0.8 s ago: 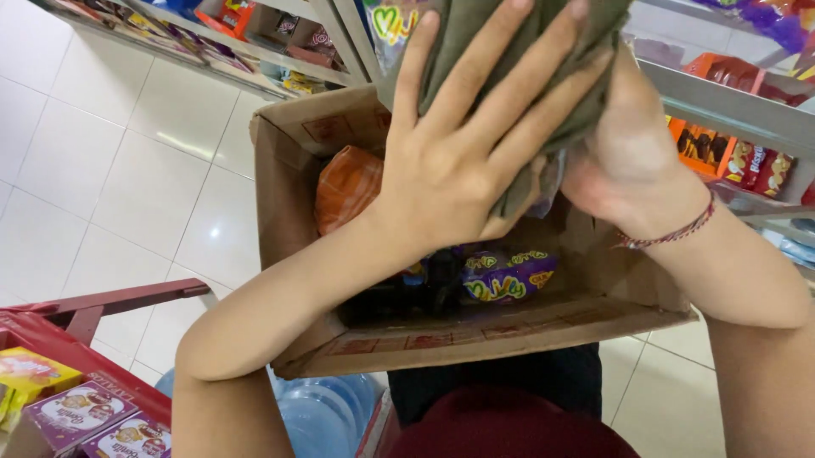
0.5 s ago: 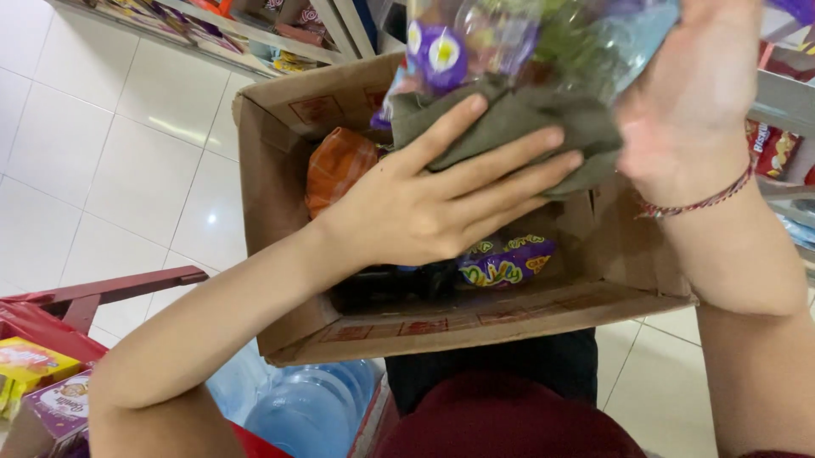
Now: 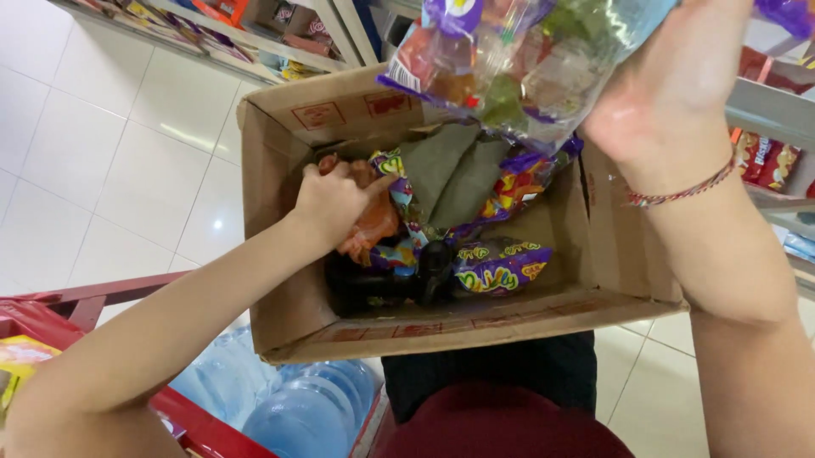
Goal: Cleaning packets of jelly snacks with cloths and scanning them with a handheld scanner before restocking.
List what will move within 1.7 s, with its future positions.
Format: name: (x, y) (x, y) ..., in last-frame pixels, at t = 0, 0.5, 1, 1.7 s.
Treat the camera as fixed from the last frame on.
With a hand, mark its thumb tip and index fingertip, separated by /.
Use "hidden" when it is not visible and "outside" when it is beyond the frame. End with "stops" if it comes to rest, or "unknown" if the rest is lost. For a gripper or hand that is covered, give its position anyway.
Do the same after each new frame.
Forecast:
clear and purple jelly packet: (522, 57) hidden hidden outside
orange plaid cloth: (367, 210) (543, 62) (560, 17) (398, 75)
left hand: (358, 215)/(387, 164) (488, 143)/outside (512, 137)/outside (419, 105)/(427, 66)
right hand: outside outside (660, 48)/outside outside

